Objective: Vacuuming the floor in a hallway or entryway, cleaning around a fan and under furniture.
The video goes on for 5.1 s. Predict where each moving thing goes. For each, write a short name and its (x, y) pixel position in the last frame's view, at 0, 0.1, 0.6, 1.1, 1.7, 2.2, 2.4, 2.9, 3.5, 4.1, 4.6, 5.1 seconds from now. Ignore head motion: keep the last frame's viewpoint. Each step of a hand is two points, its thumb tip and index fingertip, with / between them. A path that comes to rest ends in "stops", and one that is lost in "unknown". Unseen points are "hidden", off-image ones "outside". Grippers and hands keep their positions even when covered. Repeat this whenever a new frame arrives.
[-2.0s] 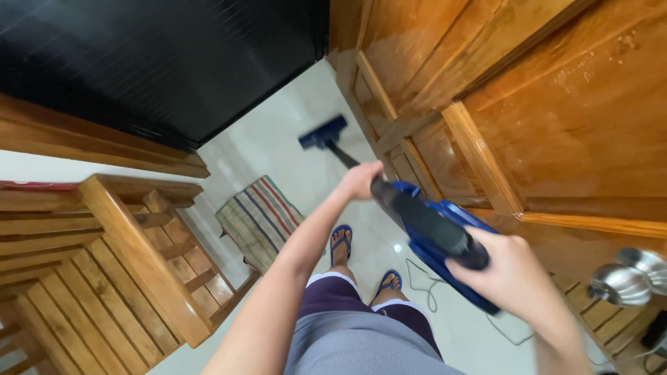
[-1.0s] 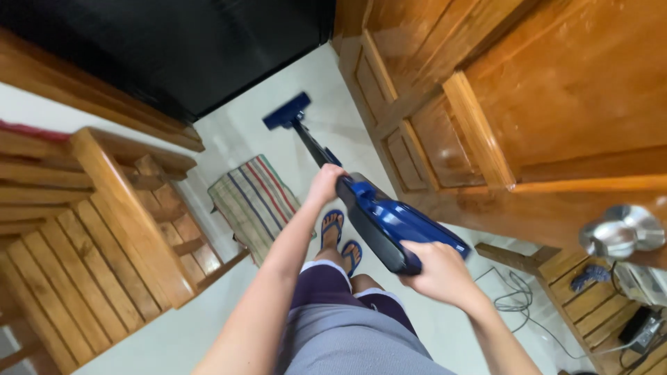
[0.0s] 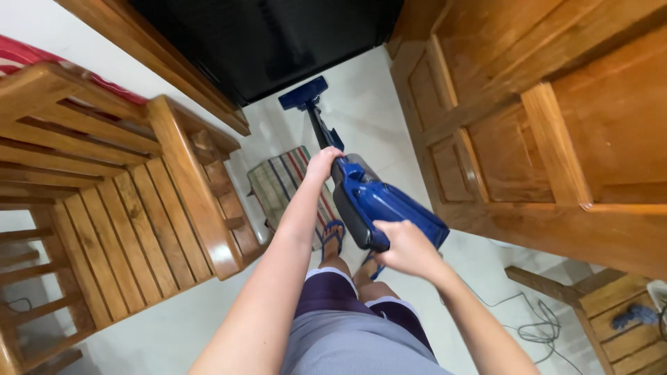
blue and black stick vacuum cleaner: (356, 192) (353, 192) (341, 191) (318, 199) (301, 200) (288, 200) (291, 196) (374, 251) (379, 223) (414, 315) (404, 188) (440, 221)
left hand: (335, 163)/(345, 156) (335, 165)/(344, 161) (323, 170)/(334, 165) (302, 175)/(312, 170) (289, 175)/(299, 171) (284, 179)/(289, 157) (286, 181)/(283, 153) (361, 226)/(359, 201) (363, 205)/(366, 178) (383, 294)/(402, 259) (383, 184)/(391, 154) (410, 205)/(413, 177)
right hand: (378, 257)/(377, 241) (378, 265)/(375, 248) (368, 264)/(361, 243) (322, 274)/(323, 256) (315, 284)/(308, 261) (276, 257)/(282, 243) (280, 252)/(283, 237) (382, 333)/(391, 318) (396, 286)/(404, 276) outside (423, 234)/(432, 225) (478, 280)/(490, 258)

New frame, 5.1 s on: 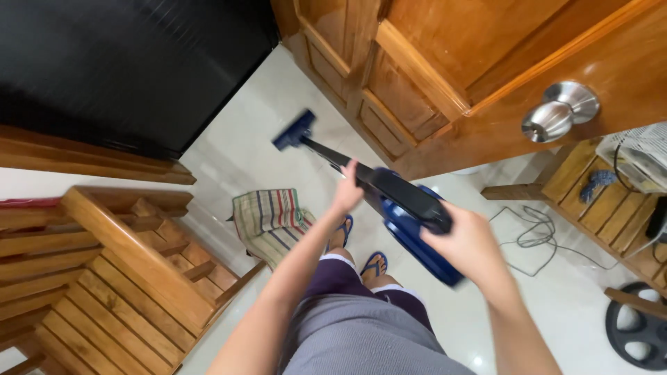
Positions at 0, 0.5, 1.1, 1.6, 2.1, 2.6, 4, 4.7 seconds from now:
blue and black stick vacuum cleaner: (386, 187) (383, 171) (371, 162) (459, 298) (449, 312) (440, 326) (340, 222) (325, 224)
left hand: (363, 182)/(354, 156) (356, 172)/(356, 143) (331, 179)/(323, 156) (402, 253)/(410, 243) (394, 256)/(397, 248) (393, 265)/(393, 249) (317, 256)/(313, 258) (288, 257)/(288, 259)
right hand: (422, 232)/(427, 205) (415, 210)/(423, 195) (399, 204)/(403, 195) outside outside outside (359, 277)/(374, 284) (339, 283)/(347, 287)

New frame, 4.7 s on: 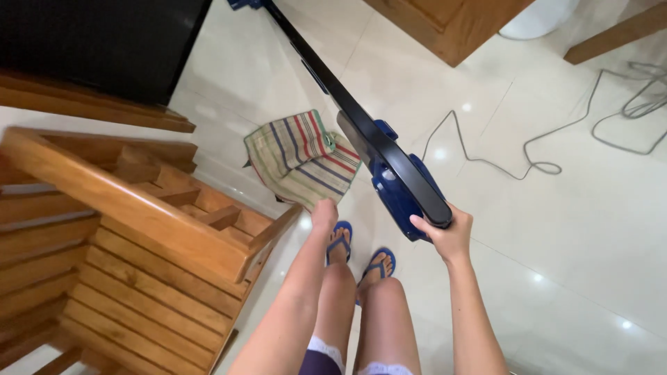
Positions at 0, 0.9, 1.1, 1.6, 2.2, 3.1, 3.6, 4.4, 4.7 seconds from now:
blue and black stick vacuum cleaner: (373, 138) (376, 133) (379, 138) (373, 223) (476, 312) (447, 305) (386, 286) (388, 343) (311, 295)
striped cloth doormat: (301, 159) (291, 149) (295, 148) (321, 188) (341, 220) (354, 246) (345, 249) (340, 256) (336, 256)
left hand: (332, 204)/(333, 206) (321, 185)/(319, 184) (322, 181)/(322, 180) (297, 194)/(294, 198) (327, 225)/(328, 222) (332, 236)/(333, 237) (328, 241)/(330, 242) (321, 245)/(322, 248) (320, 245)/(320, 246)
right hand: (413, 216)/(427, 219) (406, 195)/(415, 197) (409, 205)/(420, 208) (425, 316)/(450, 327) outside outside outside/(503, 363) outside outside/(396, 353)

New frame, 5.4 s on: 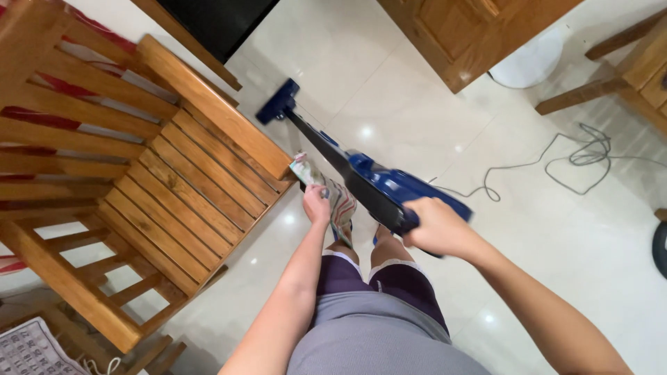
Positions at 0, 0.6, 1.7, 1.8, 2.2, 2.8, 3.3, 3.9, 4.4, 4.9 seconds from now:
blue and black stick vacuum cleaner: (365, 182) (421, 209) (396, 139) (388, 126) (469, 165) (451, 114) (398, 30) (495, 59) outside outside
striped cloth doormat: (333, 198) (338, 208) (353, 197) (352, 191) (345, 176) (343, 150) (331, 131) (334, 102) (325, 60) (299, 26)
left hand: (321, 196)/(324, 187) (318, 197)/(313, 190) (335, 182)/(334, 176) (334, 177)/(333, 171) (326, 156)/(326, 152) (316, 132)/(314, 129) (310, 116)/(310, 112) (308, 82)/(307, 78) (296, 36)/(297, 32) outside
right hand: (404, 245)/(405, 231) (470, 267)/(467, 254) (424, 173)/(428, 161) (419, 161)/(426, 150) (533, 198)/(544, 196) (489, 137)/(503, 137) (439, 55)/(449, 44) (565, 78)/(585, 73) (478, 15)/(490, 18) outside/(490, 0)

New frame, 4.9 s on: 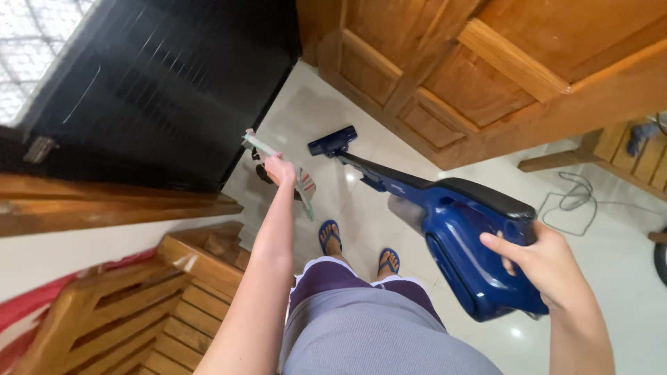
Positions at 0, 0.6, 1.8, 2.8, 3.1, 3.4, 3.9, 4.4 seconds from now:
blue and black stick vacuum cleaner: (436, 205) (391, 181) (331, 163) (424, 242) (453, 283) (441, 275) (460, 283) (555, 352)
striped cloth doormat: (300, 181) (308, 187) (270, 146) (286, 158) stops
left hand: (281, 161)/(280, 154) (284, 169)/(284, 162) (223, 155)/(221, 153) (385, 225)/(396, 206) (413, 258)/(419, 247) (401, 243)/(410, 232) (421, 253)/(422, 240) (496, 317)/(497, 305)
right hand: (491, 237)/(504, 237) (448, 169)/(446, 174) (395, 165)/(399, 175) (477, 275)/(484, 272) (523, 341)/(533, 335) (509, 336)/(516, 338) (536, 351)/(539, 342) outside

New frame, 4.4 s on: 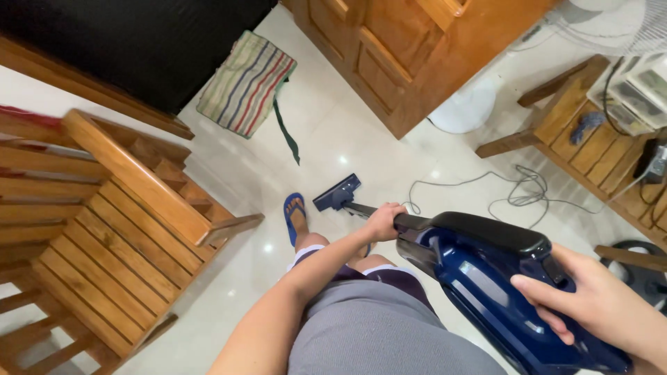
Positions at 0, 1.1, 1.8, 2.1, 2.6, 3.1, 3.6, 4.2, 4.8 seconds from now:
blue and black stick vacuum cleaner: (432, 242) (427, 262) (316, 209) (304, 209) (326, 206) (317, 197) (350, 149) (306, 84) (286, 53)
left hand: (400, 229)/(403, 217) (383, 244)/(380, 231) (285, 202)/(280, 180) (277, 200)/(274, 180) (309, 197)/(306, 187) (306, 192)/(297, 183) (329, 163)/(319, 157) (300, 120)/(285, 115) (277, 98)/(271, 95)
right hand: (513, 282)/(524, 271) (508, 338)/(486, 304) (337, 248)/(336, 234) (325, 245)/(327, 234) (350, 246)/(362, 236) (342, 232)/(346, 222) (393, 154)/(392, 145) (338, 37)/(330, 36) outside

